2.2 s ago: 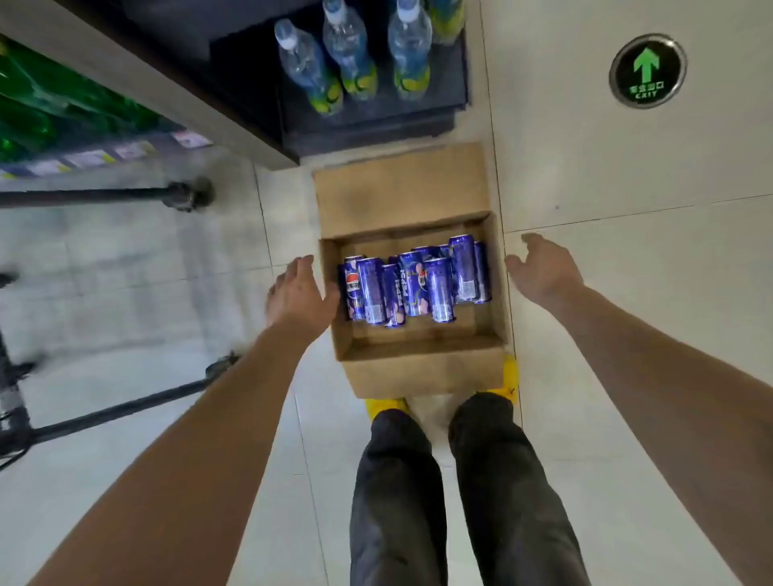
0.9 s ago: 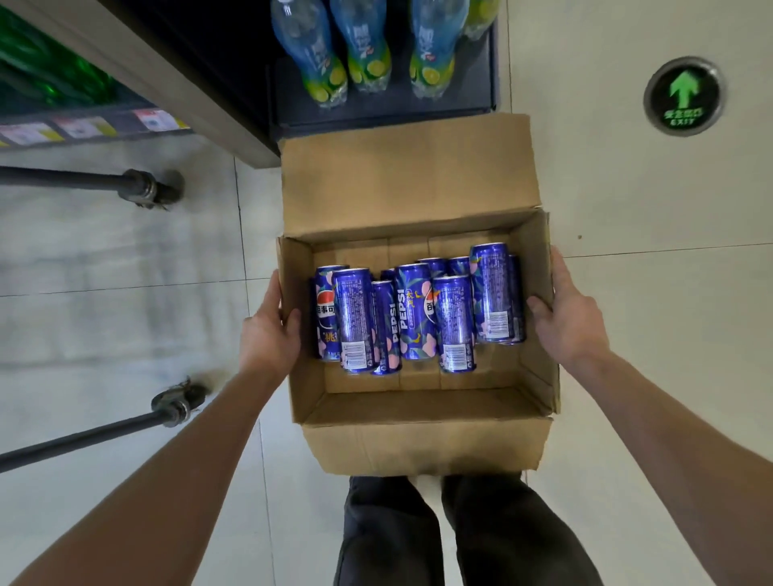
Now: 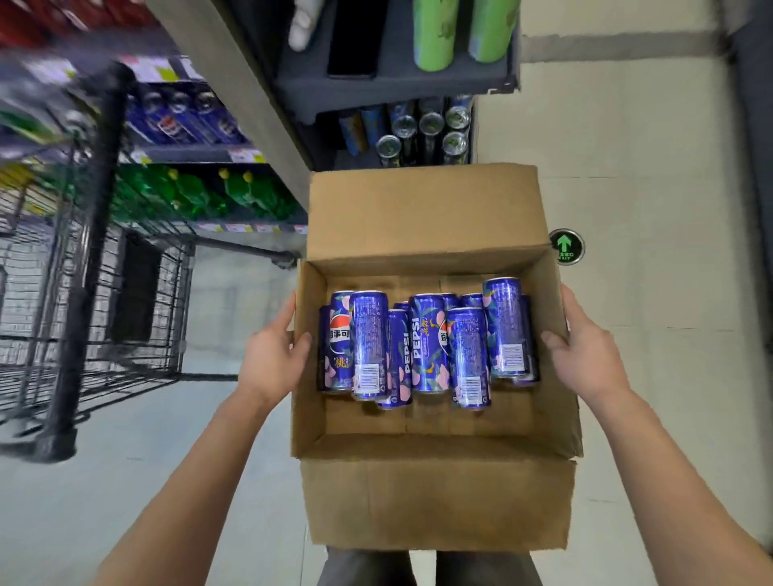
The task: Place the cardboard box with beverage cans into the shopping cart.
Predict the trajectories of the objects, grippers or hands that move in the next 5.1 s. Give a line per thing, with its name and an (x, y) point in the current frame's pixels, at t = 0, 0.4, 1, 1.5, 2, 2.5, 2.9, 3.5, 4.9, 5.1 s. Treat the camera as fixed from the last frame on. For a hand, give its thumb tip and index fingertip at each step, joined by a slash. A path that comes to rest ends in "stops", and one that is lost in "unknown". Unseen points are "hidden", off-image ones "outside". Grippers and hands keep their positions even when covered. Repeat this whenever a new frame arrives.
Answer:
open cardboard box: (432, 356) (361, 448) outside outside outside outside outside outside outside (4, 280)
left hand: (306, 332)/(292, 291) (234, 380)/(231, 326) outside/(128, 548) outside outside outside outside outside outside outside
right hand: (545, 334)/(559, 283) (517, 430)/(539, 373) outside outside outside outside outside outside (118, 278)/(135, 250) (132, 285)/(149, 261)

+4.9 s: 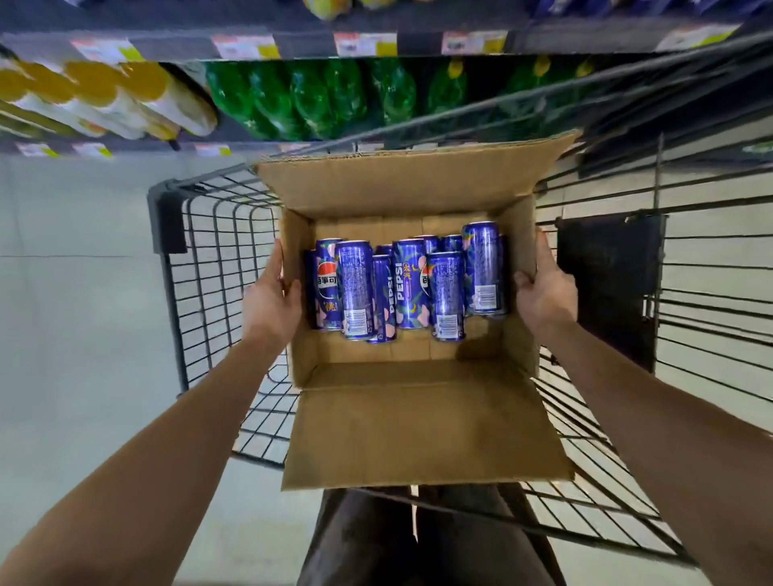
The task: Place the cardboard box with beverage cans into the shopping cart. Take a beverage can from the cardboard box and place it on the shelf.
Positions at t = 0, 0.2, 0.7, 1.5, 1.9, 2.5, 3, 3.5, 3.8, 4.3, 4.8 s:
blue Pepsi can: (483, 267) (483, 267) (483, 267) (472, 277) (474, 269) (416, 152) outside hidden hidden hidden hidden
blue Pepsi can: (355, 289) (355, 289) (355, 289) (355, 290) (363, 285) (278, 212) outside hidden hidden hidden hidden
left hand: (292, 280)/(274, 241) (298, 284)/(283, 245) (304, 267)/(283, 260) (388, 274)/(342, 260) (396, 277)/(350, 253) (270, 275)/(144, 188) unknown
right hand: (523, 273)/(545, 228) (513, 276)/(531, 237) (514, 265)/(526, 257) (452, 248)/(482, 253) (461, 253)/(478, 246) (357, 207)/(413, 74) unknown

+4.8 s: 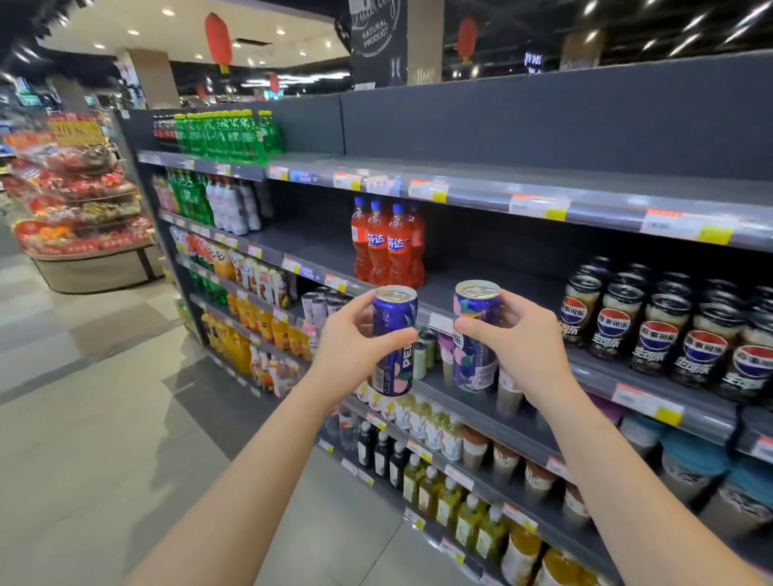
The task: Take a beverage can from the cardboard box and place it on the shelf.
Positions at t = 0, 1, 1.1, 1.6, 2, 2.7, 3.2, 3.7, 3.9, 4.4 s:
blue Pepsi can: (476, 336) (413, 274) (418, 267) (439, 265) (441, 267) (445, 260) (450, 259) (452, 255) (453, 255) (447, 249)
blue Pepsi can: (393, 341) (370, 275) (375, 273) (394, 272) (389, 268) (385, 263) (388, 264) (387, 267) (388, 268) (401, 271)
left hand: (412, 332)/(396, 293) (378, 275)/(380, 250) (383, 274)/(387, 250) (399, 275)/(404, 253) (395, 271)/(400, 248) (391, 265)/(397, 241) (395, 265)/(398, 242) (393, 269)/(397, 246) (394, 269)/(398, 246) (406, 269)/(413, 249)
right hand: (459, 324)/(467, 299) (413, 270)/(423, 258) (418, 266)/(425, 253) (434, 264)/(449, 252) (433, 272)/(458, 256) (436, 265)/(464, 253) (441, 268)/(468, 254) (443, 263)/(470, 249) (444, 263)/(471, 248) (440, 278)/(441, 265)

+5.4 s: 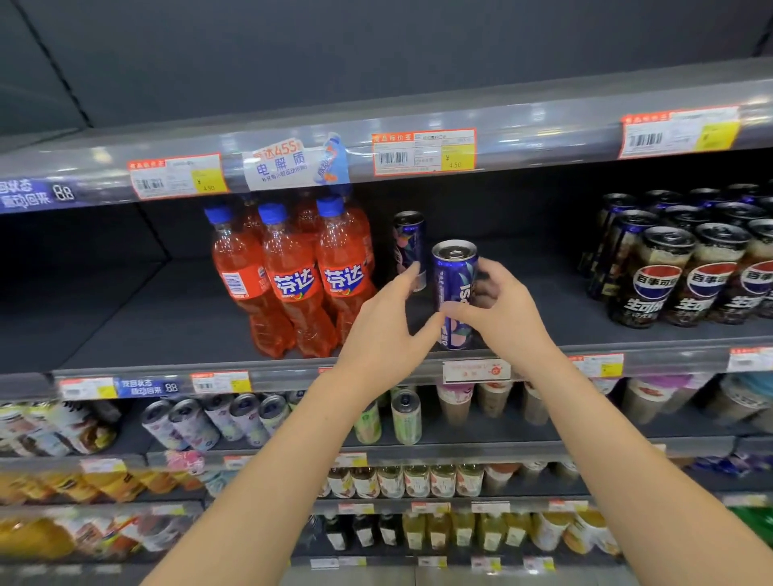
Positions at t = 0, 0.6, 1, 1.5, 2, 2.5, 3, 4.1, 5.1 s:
blue Pepsi can: (455, 294) (457, 272) (454, 258) (450, 249) (451, 248) (451, 246) (451, 246) (447, 252) hidden
left hand: (443, 312)/(414, 258) (433, 315)/(421, 268) (431, 314)/(422, 268) (430, 312)/(423, 266) (435, 310)/(427, 265) (433, 312)/(426, 269) (433, 317)/(425, 273) (449, 360)/(446, 314) unknown
right hand: (444, 306)/(463, 260) (444, 286)/(468, 248) (441, 271)/(467, 235) (439, 262)/(459, 229) (440, 265)/(461, 238) (441, 262)/(461, 236) (440, 264)/(460, 236) (548, 325)/(553, 287) unknown

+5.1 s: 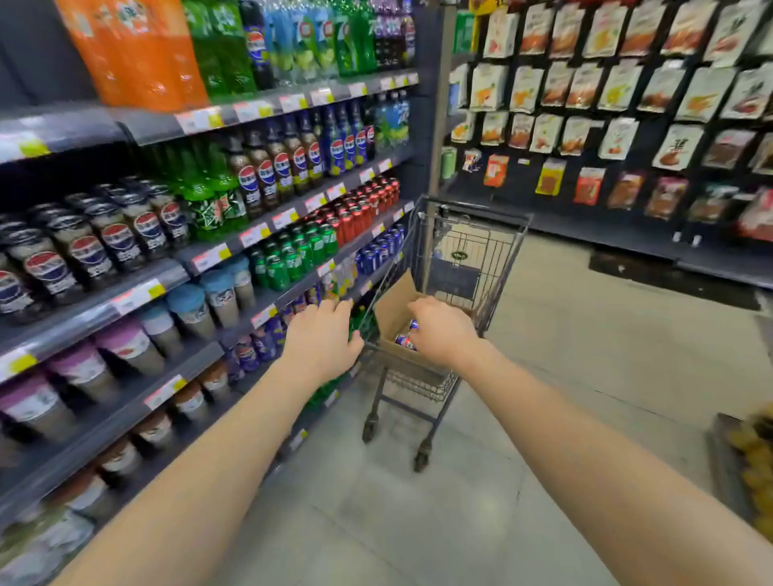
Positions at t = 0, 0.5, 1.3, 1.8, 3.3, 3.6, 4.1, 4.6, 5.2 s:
blue Pepsi can: hidden hidden (439, 318) (439, 318) (437, 326) (438, 326) (437, 324) (435, 313) (426, 257)
blue Pepsi can: hidden hidden (457, 284) hidden (421, 338) (421, 340) (421, 339) (420, 323) (409, 265)
left hand: (359, 328)/(347, 307) (454, 300)/(444, 288) (445, 270)/(434, 269) (440, 285)/(429, 289) (427, 328)/(408, 337) (424, 332)/(406, 340) (426, 330)/(410, 340) (424, 316)/(406, 323) (416, 265)/(395, 265)
right hand: (415, 332)/(413, 316) (496, 300)/(490, 295) (480, 260)/(475, 262) (459, 270)/(453, 271) (426, 323)/(427, 321) (427, 324)/(427, 321) (430, 322)/(427, 319) (428, 311)/(424, 308) (420, 259)/(416, 254)

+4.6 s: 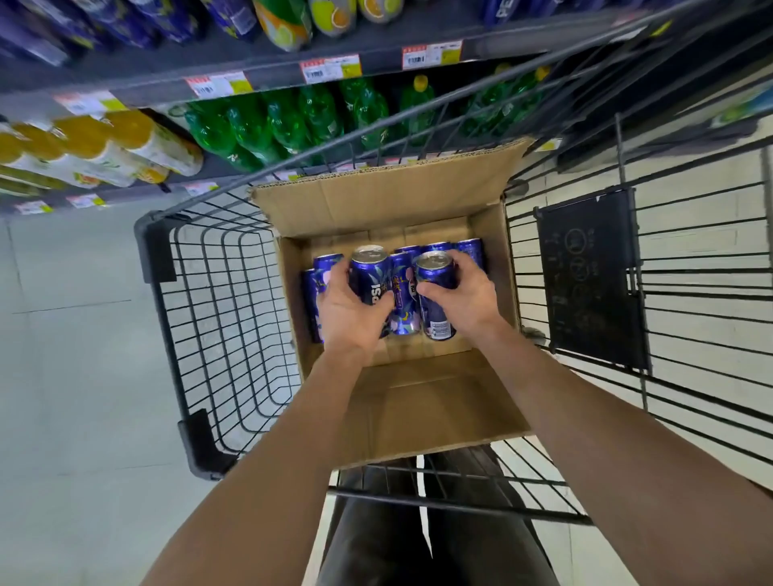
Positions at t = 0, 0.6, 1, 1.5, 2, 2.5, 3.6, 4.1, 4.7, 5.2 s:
blue Pepsi can: (436, 296) (422, 288) hidden hidden hidden hidden hidden hidden hidden hidden
blue Pepsi can: (372, 290) (281, 266) hidden hidden hidden hidden hidden hidden hidden hidden
left hand: (389, 293)/(348, 261) (329, 281)/(248, 192) unknown
right hand: (420, 287)/(438, 260) (384, 272)/(427, 214) unknown

